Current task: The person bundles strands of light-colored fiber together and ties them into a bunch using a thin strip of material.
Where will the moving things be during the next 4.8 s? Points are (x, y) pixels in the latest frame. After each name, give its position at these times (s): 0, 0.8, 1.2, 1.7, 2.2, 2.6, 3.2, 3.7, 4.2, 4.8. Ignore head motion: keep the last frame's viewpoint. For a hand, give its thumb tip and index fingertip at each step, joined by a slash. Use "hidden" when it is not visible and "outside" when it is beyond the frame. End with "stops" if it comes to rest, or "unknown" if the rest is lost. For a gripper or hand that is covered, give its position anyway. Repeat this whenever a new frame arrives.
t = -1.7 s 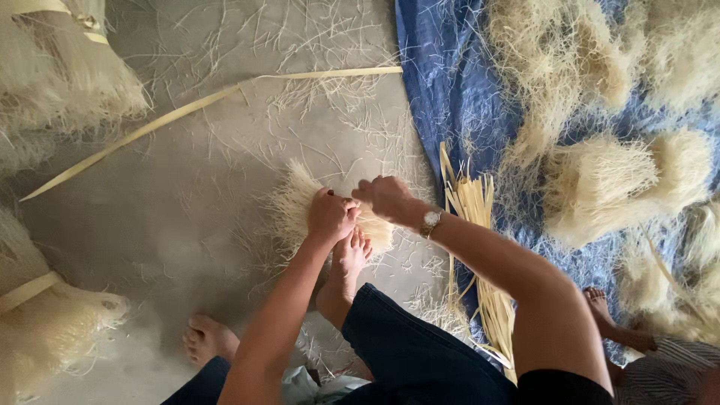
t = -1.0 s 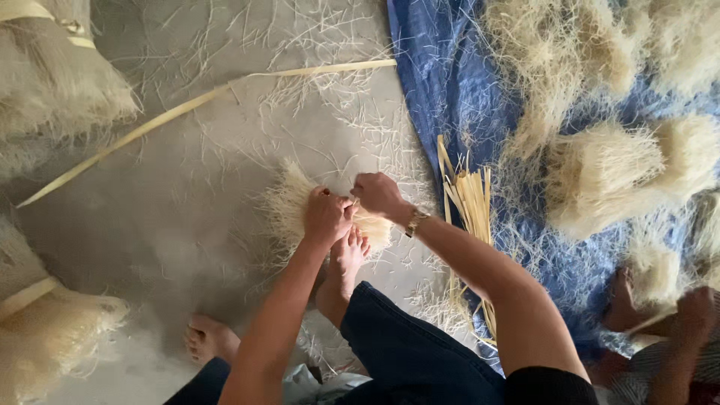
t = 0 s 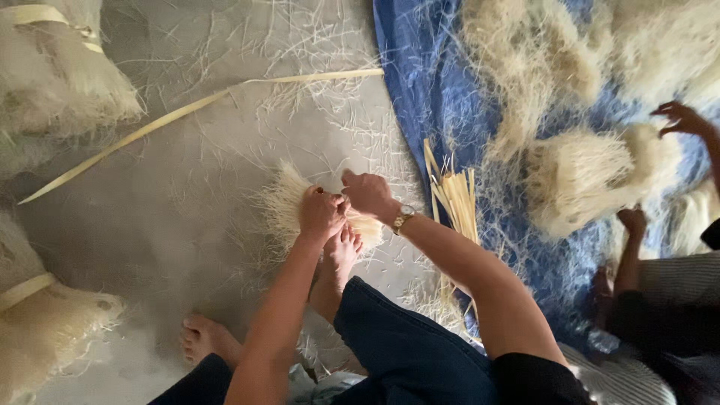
left hand: (350, 205)/(344, 213) (349, 212)/(327, 170) (336, 208)/(337, 180) (337, 214)/(334, 171) (353, 207)/(337, 192) (340, 208)/(341, 208) (331, 195)/(327, 184) (337, 201)/(329, 205) (347, 216)/(343, 209) (351, 210)/(344, 209)
right hand: (346, 194)/(348, 193) (334, 199)/(339, 204) (340, 206)/(345, 202) (334, 220)/(339, 216) (333, 202)/(335, 199) (355, 217)/(354, 221) (328, 203)/(331, 205) (343, 204)/(347, 201) (347, 213)/(356, 221) (350, 188)/(355, 196)

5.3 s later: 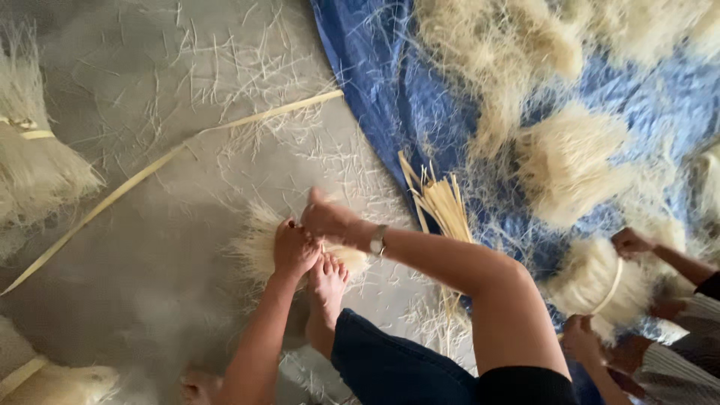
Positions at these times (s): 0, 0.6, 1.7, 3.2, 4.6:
thin yellow binding strip: (318, 242) (320, 242) (303, 230) (320, 241) (320, 242)
left hand: (320, 240)/(316, 247) (320, 243)/(318, 246) (321, 246)/(318, 244) (319, 236)/(318, 224) (319, 241)/(319, 238)
right hand: (320, 222)/(326, 223) (315, 228)/(313, 224) (318, 244)/(320, 245) (331, 235)/(333, 235) (336, 243)/(332, 249)

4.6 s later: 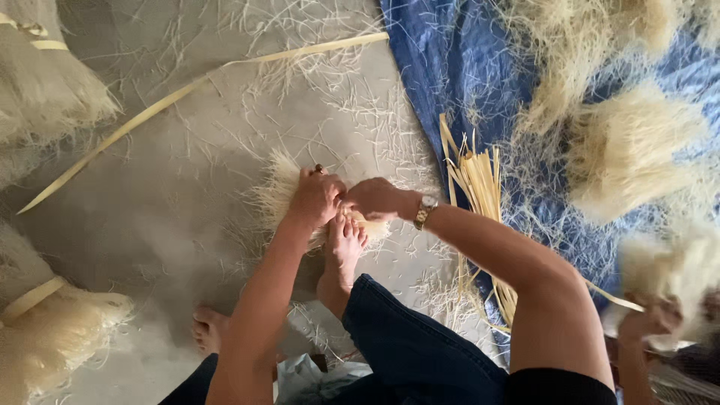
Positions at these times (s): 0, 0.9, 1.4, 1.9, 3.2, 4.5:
bundle of pale fibers: (321, 202) (324, 210) (319, 212) (318, 212) (322, 214) (299, 210)
thin yellow binding strip: (343, 205) (351, 208) (340, 224) (342, 217) (340, 229) (328, 216)
left hand: (342, 203)/(342, 200) (345, 219)/(344, 223) (343, 226)/(342, 221) (343, 227)/(343, 224) (333, 202)/(331, 200) (330, 224)/(326, 219)
right hand: (359, 209)/(354, 213) (352, 209)/(345, 212) (353, 219)/(352, 221) (338, 212)/(339, 210) (342, 223)/(342, 209) (334, 221)/(337, 221)

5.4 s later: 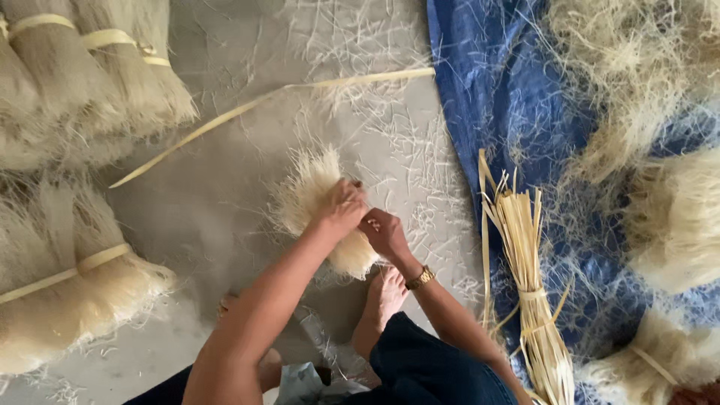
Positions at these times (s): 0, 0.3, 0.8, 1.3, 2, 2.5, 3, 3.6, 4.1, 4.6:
bundle of pale fibers: (330, 214) (325, 212) (320, 229) (325, 203) (281, 191) (276, 197) (175, 173) (249, 202) (268, 164) (167, 134)
thin yellow binding strip: (358, 219) (336, 235) (333, 244) (348, 240) (204, 225) (209, 221) (214, 217) (261, 239) (273, 216) (247, 165)
left hand: (357, 206)/(355, 217) (354, 209)/(349, 219) (337, 251)/(311, 244) (340, 284)/(319, 216) (266, 258)/(213, 225) (267, 214)/(275, 184) (214, 228)/(216, 203) (230, 198)/(239, 166) (285, 257)/(259, 194) (228, 209)/(215, 144)
right hand: (354, 228)/(358, 225) (353, 224)/(358, 228) (330, 264)/(342, 237) (456, 343)/(598, 239) (584, 212)/(618, 165) (194, 376)/(163, 210) outside (248, 292)/(274, 179) (296, 242)/(339, 152) (259, 396)/(231, 383)

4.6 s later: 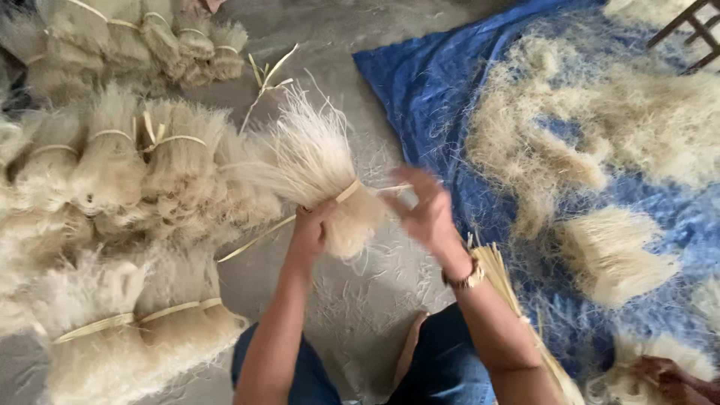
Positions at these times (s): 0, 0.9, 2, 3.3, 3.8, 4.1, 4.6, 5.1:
bundle of pale fibers: (321, 180) (357, 201) (363, 228) (360, 241) (366, 244) (355, 244) (347, 239) (348, 220)
thin yellow binding strip: (347, 191) (364, 223) hidden (353, 266) (355, 269) (347, 267) (341, 262) (352, 236)
left hand: (340, 205)/(332, 188) (362, 218)/(351, 202) (369, 255)/(358, 216) (372, 265)/(358, 226) (376, 275)/(359, 230) (366, 267)/(355, 228) (359, 260)/(351, 223) (358, 222)/(348, 213)
right hand: (374, 218)/(375, 191) (367, 227)/(374, 216) (405, 210)/(401, 201) (421, 204)/(403, 194) (408, 209)/(398, 217) (442, 201)/(425, 191) (425, 222)/(407, 218) (419, 228)/(411, 204)

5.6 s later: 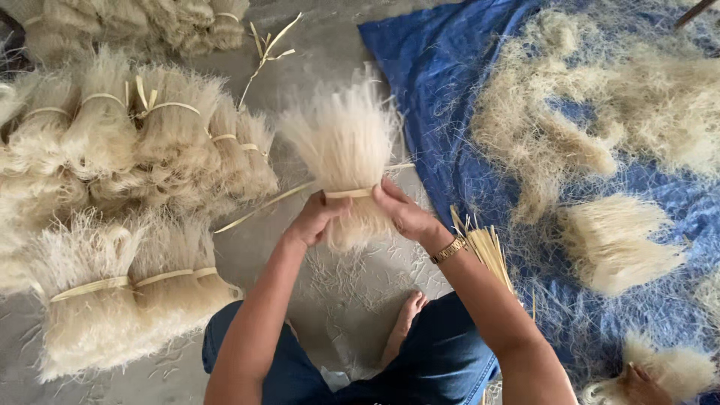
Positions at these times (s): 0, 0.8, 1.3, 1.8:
thin yellow binding strip: (349, 194) (352, 194) (363, 202) (354, 201)
left hand: (358, 208)/(351, 191) (375, 222)/(357, 175) (379, 239)/(363, 192) (368, 228)/(351, 189)
right hand: (366, 188)/(359, 178) (355, 209)/(353, 169) (365, 205)/(371, 172) (361, 201)/(366, 168)

